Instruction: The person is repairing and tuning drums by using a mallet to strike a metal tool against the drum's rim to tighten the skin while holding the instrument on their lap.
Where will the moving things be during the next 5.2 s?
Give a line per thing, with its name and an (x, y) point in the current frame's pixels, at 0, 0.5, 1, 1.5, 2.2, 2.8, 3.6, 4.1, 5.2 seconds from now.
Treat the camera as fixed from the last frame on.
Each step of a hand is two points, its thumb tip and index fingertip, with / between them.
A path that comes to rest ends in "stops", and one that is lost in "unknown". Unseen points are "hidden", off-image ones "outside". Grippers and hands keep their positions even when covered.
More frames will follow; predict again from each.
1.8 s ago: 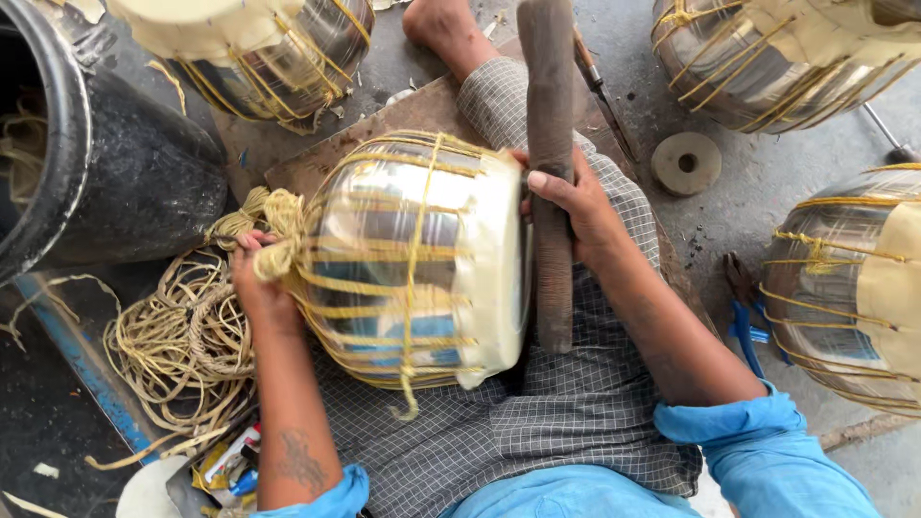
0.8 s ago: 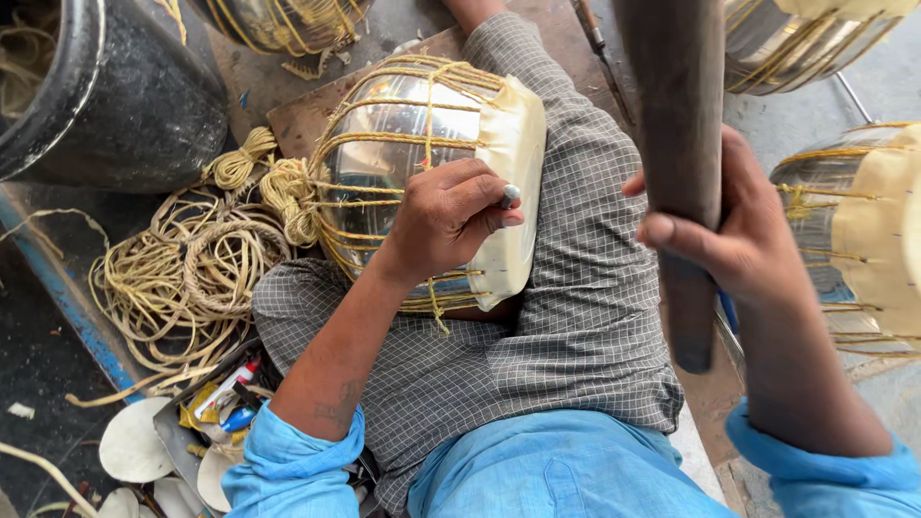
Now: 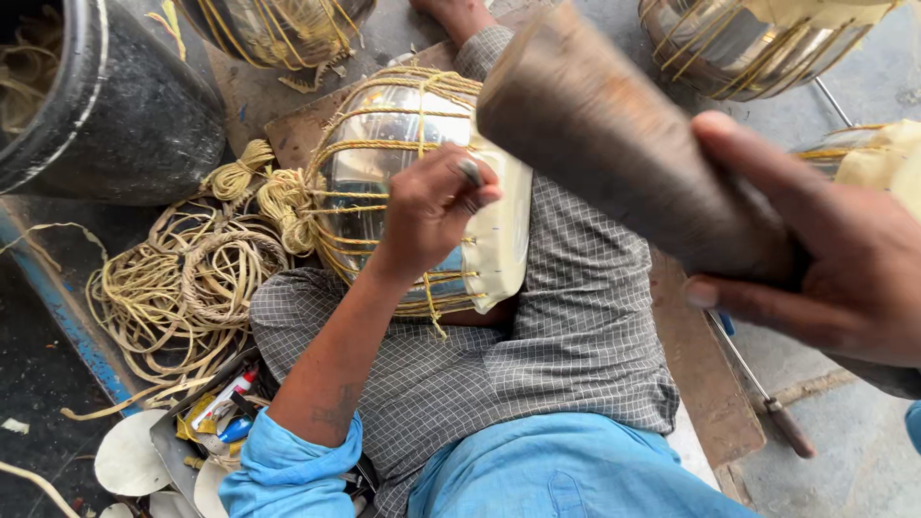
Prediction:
wooden mallet: (676, 187) (604, 203) hidden hidden hidden (753, 173) (662, 144) (687, 152) (633, 175)
small metal chisel: (472, 178) (474, 182) (475, 187) (483, 193) (482, 183) (473, 163) (474, 150) (474, 143) (495, 143)
left hand: (501, 194)/(483, 189) (496, 206)/(493, 188) (507, 197)/(492, 190) (511, 200)/(491, 192) (515, 193)/(499, 184) (504, 190)/(491, 180) (508, 209)/(505, 185) (507, 172)/(493, 165) (507, 191)/(515, 162)
right hand: (702, 295)/(705, 122) (645, 294)/(617, 162) (529, 248)/(485, 81) (563, 416)/(459, 292) outside/(433, 412) (698, 284)/(760, 110) (663, 271)/(720, 65) (701, 257)/(712, 71) (667, 267)/(630, 107)

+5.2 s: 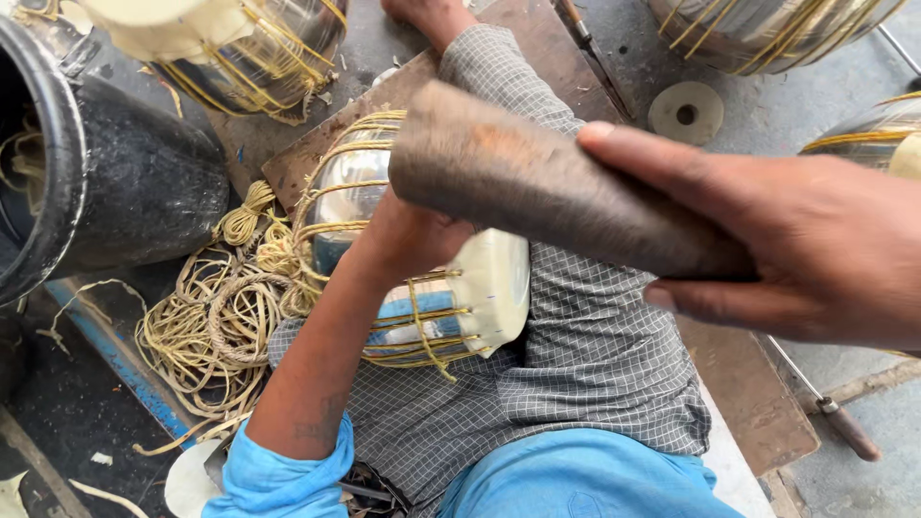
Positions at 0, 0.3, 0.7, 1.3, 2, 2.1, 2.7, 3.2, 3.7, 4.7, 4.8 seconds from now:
wooden mallet: (604, 204) (652, 145) (608, 154) (652, 128) (579, 136) (545, 142) (513, 133) (532, 140) (630, 158) (668, 181) (657, 181)
small metal chisel: (459, 174) (465, 173) (485, 186) (471, 162) (278, 121) (224, 189) (267, 272) (469, 214) (472, 233) (439, 212) (448, 220)
left hand: (485, 216)/(488, 186) (491, 199)/(474, 189) (500, 205)/(484, 189) (493, 188)/(477, 177) (304, 119)/(317, 125) (224, 177)/(232, 181) (272, 267)/(282, 270) (494, 231)/(469, 225) (493, 250)/(467, 236) (473, 223)/(456, 223) (479, 230)/(461, 228)
right hand: (652, 305)/(594, 128) (700, 267)/(682, 70) (650, 276)/(606, 81) (701, 245)/(687, 38) (563, 176)/(548, 119) (530, 154)/(524, 116) (495, 170)/(495, 107) (513, 174)/(521, 114) (598, 234)/(613, 142) (694, 305)/(716, 114) (692, 303)/(710, 122)

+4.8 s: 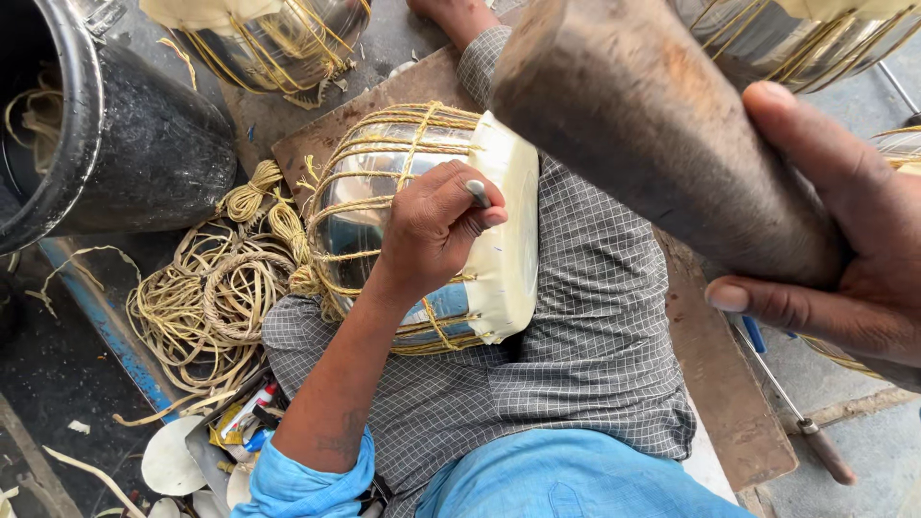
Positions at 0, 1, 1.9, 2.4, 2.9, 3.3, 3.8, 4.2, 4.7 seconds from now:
steel drum with cream skin and yellow lacing: (420, 227) (420, 227) (420, 227) (420, 227) (420, 227) (420, 227) (420, 227) (420, 227) (442, 219)
wooden mallet: (705, 165) (661, 165) (676, 160) (650, 179) (674, 146) (628, 184) (700, 128) (748, 114) (601, 143)
small metal chisel: (479, 196) hidden (503, 186) (501, 177) (498, 168) (502, 156) (507, 142) (522, 150) (223, 126)
left hand: (510, 208)/(492, 205) (499, 219)/(504, 206) (524, 209)/(502, 194) (512, 180)/(501, 173) (524, 191)/(506, 176) (531, 191)/(518, 177) (525, 166)/(511, 155) (530, 173)/(520, 165) (250, 132)/(254, 139)
right hand: (726, 291)/(770, 107) (648, 310)/(624, 180) (715, 279)/(746, 76) (680, 284)/(670, 96) (713, 261)/(710, 79) (703, 283)/(654, 130) (729, 236)/(734, 62) (680, 248)/(654, 92) (583, 149)/(590, 106)

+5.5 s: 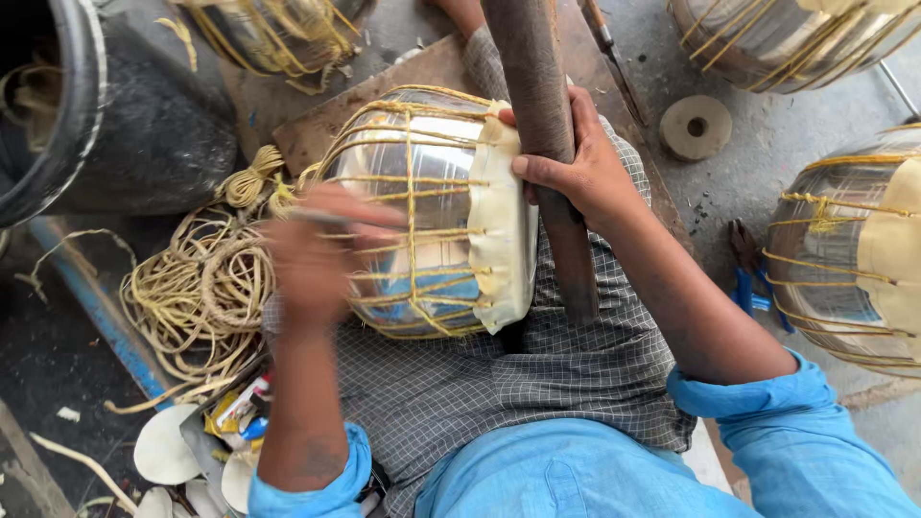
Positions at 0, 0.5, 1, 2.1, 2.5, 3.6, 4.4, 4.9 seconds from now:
wooden mallet: (547, 129) (635, 162) (599, 269) (702, 210) (640, 228) (650, 224) (617, 193) (580, 128)
small metal chisel: (324, 219) (499, 223) hidden (506, 217) hidden hidden hidden (214, 164)
left hand: (337, 223)/(374, 229) (519, 239)/(503, 223) (509, 235)/(504, 220) (521, 235)/(505, 219) (502, 202)/(495, 183) (508, 214)/(501, 190) (525, 198)/(518, 183) (220, 150)/(230, 161)
right hand: (520, 170)/(539, 93) (605, 199)/(626, 123) (629, 346)/(618, 212) (707, 354)/(758, 137) (672, 327)/(659, 141) (681, 325)/(668, 146) (661, 285)/(624, 139) (557, 141)/(570, 93)

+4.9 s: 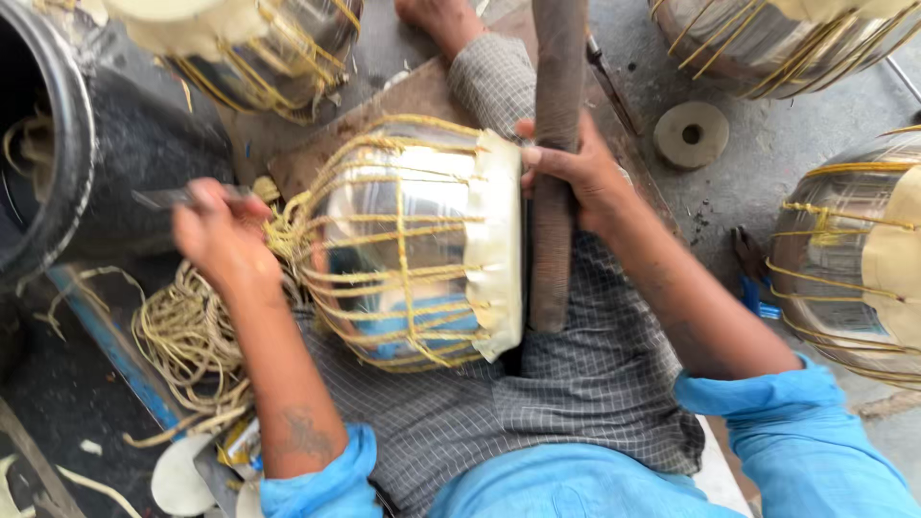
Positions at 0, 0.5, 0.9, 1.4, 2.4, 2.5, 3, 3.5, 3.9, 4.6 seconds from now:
wooden mallet: (557, 144) (502, 149) (514, 152) (538, 170) (624, 238) (611, 249) (582, 274) (618, 256) (570, 270) (651, 213)
small metal chisel: (194, 197) (272, 258) (415, 257) (447, 257) (439, 254) (444, 256) (446, 246) (447, 236) (450, 230) (454, 220)
left hand: (200, 183)/(211, 193) (268, 245)/(284, 248) (453, 277)/(433, 270) (470, 275)/(454, 257) (468, 264)/(455, 259) (472, 265)/(457, 257) (469, 257)/(461, 246) (473, 248)/(454, 240) (470, 246)/(466, 218) (480, 243)/(463, 230)
right hand: (533, 160)/(547, 109) (478, 197)/(494, 123) (481, 189)/(497, 121) (517, 235)/(525, 143) (633, 371)/(621, 145) (644, 378)/(626, 155) (637, 366)/(587, 200) (658, 386)/(641, 164) (630, 356)/(572, 183) (675, 337)/(671, 115)

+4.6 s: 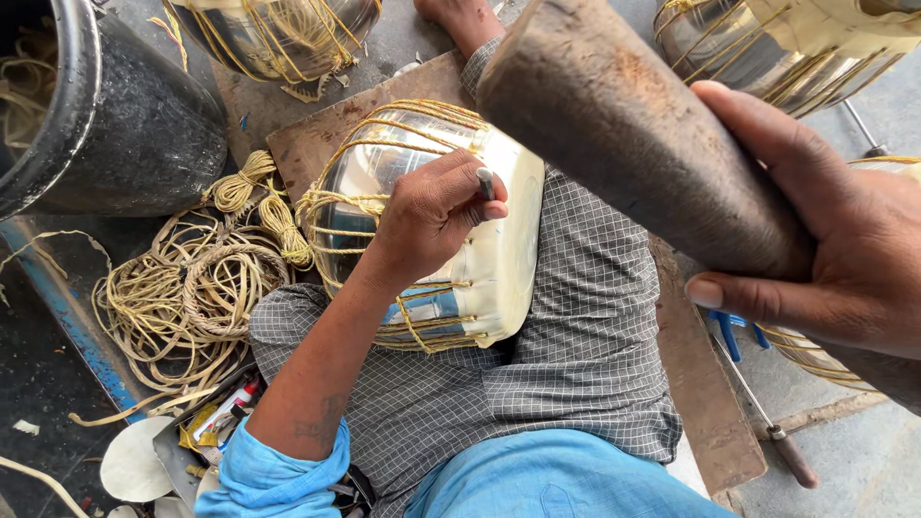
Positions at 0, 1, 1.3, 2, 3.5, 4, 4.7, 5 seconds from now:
wooden mallet: (684, 180) (687, 164) (682, 164) (703, 158) (548, 127) (547, 136) (632, 241) (589, 291)
small metal chisel: (486, 186) (481, 152) (492, 169) (493, 138) hidden (476, 222) (482, 240) (470, 233)
left hand: (509, 210)/(495, 196) (499, 181)/(489, 173) (513, 193)/(491, 183) (506, 163)/(496, 157) (281, 246)/(299, 245) (455, 242)/(452, 233) (503, 249)/(487, 242) (497, 266)/(495, 233)
right hand: (698, 299)/(709, 89) (688, 281)/(701, 80) (701, 279)/(710, 76) (685, 260)/(699, 55) (521, 168)/(540, 93) (519, 163)/(536, 84) (631, 350)/(657, 173) (618, 368)/(586, 241)

